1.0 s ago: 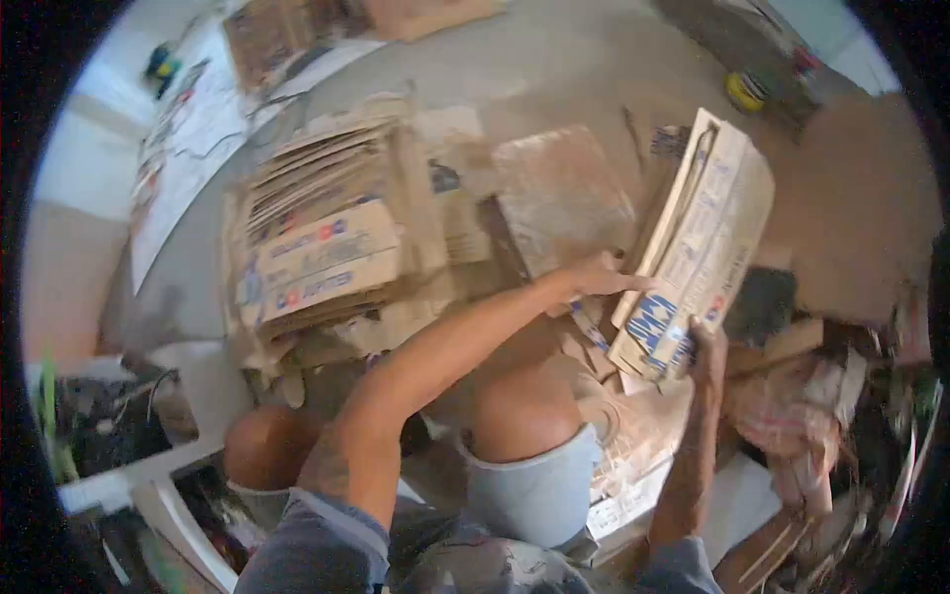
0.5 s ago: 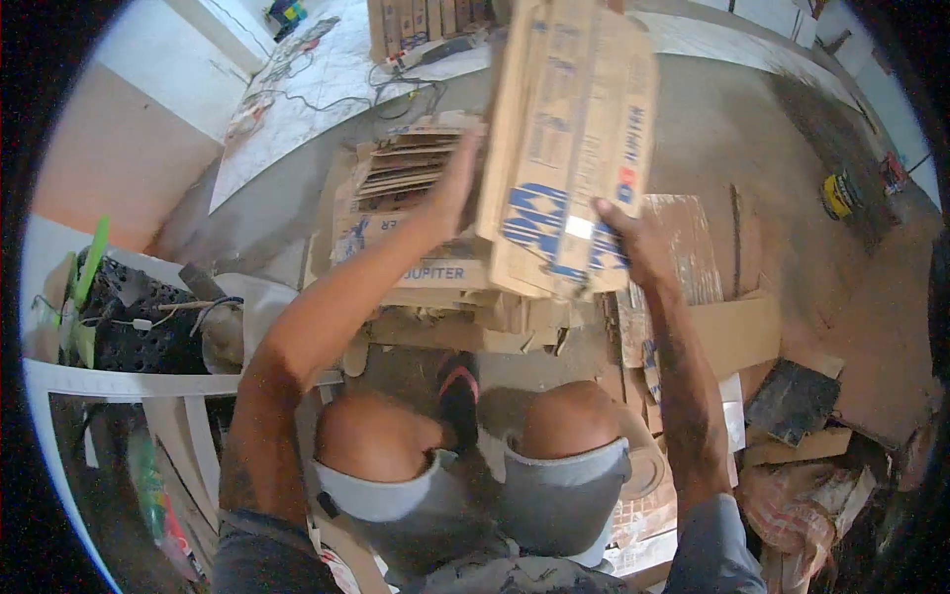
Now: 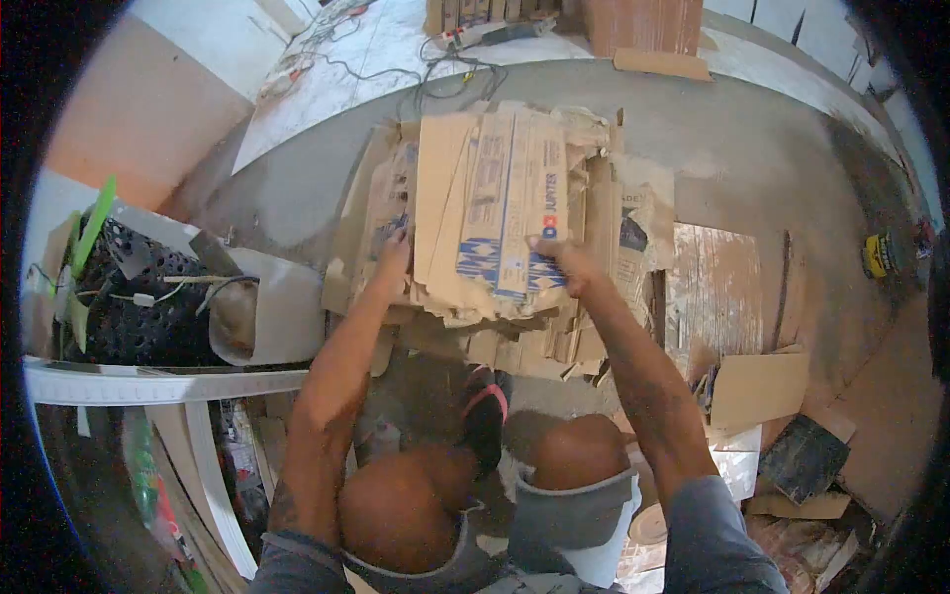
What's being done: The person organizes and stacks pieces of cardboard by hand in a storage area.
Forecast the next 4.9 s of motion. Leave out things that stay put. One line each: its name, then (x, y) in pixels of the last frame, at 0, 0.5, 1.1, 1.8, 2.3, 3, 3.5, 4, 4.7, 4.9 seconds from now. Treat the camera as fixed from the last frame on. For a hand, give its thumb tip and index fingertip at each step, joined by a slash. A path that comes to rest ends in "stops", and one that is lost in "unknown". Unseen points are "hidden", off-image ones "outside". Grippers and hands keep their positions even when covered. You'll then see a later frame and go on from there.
bundle of flattened Jupiter-printed cardboard: (490, 211) (500, 214) (527, 212) (540, 216) (465, 261) stops
cardboard bundle with plain brown top: (754, 389) (754, 389) (754, 389) (747, 397) (751, 387) (774, 289) (472, 204) (460, 195) (515, 195) (515, 195)
left hand: (416, 230)/(414, 230) (377, 231)/(373, 234) (531, 229)/(524, 184) (542, 258)/(534, 210) (581, 356)/(602, 269) (597, 487)/(619, 427) (569, 458)/(588, 413) (526, 393)/(525, 371) outside outside
right hand: (532, 239)/(528, 238) (594, 252)/(590, 252) (558, 268)/(577, 231) (761, 355)/(777, 381) (736, 402)/(741, 416) (772, 335)/(763, 323) (498, 175)/(518, 130) (468, 252)/(478, 204) outside unknown

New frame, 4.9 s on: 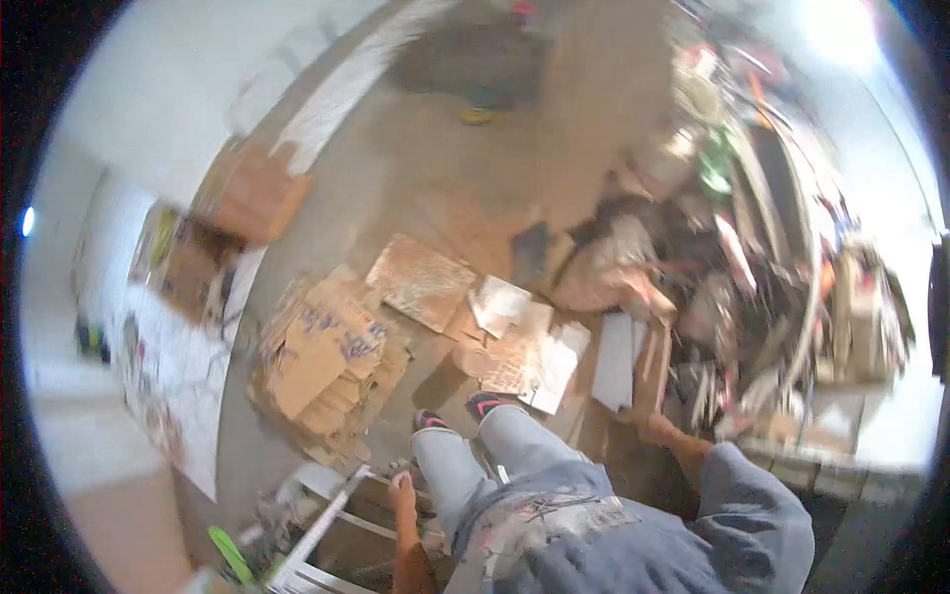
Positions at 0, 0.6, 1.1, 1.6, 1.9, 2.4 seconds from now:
left hand: (408, 472)/(408, 469) (400, 454)/(404, 452) (441, 465)/(443, 461) (507, 461)/(505, 468) (564, 479)/(557, 476) (602, 456)/(595, 454)
right hand: (630, 429)/(631, 428) (557, 556)/(559, 552) (602, 546)/(594, 548) (714, 529)/(711, 529) (818, 523)/(816, 522) (859, 489)/(857, 497)

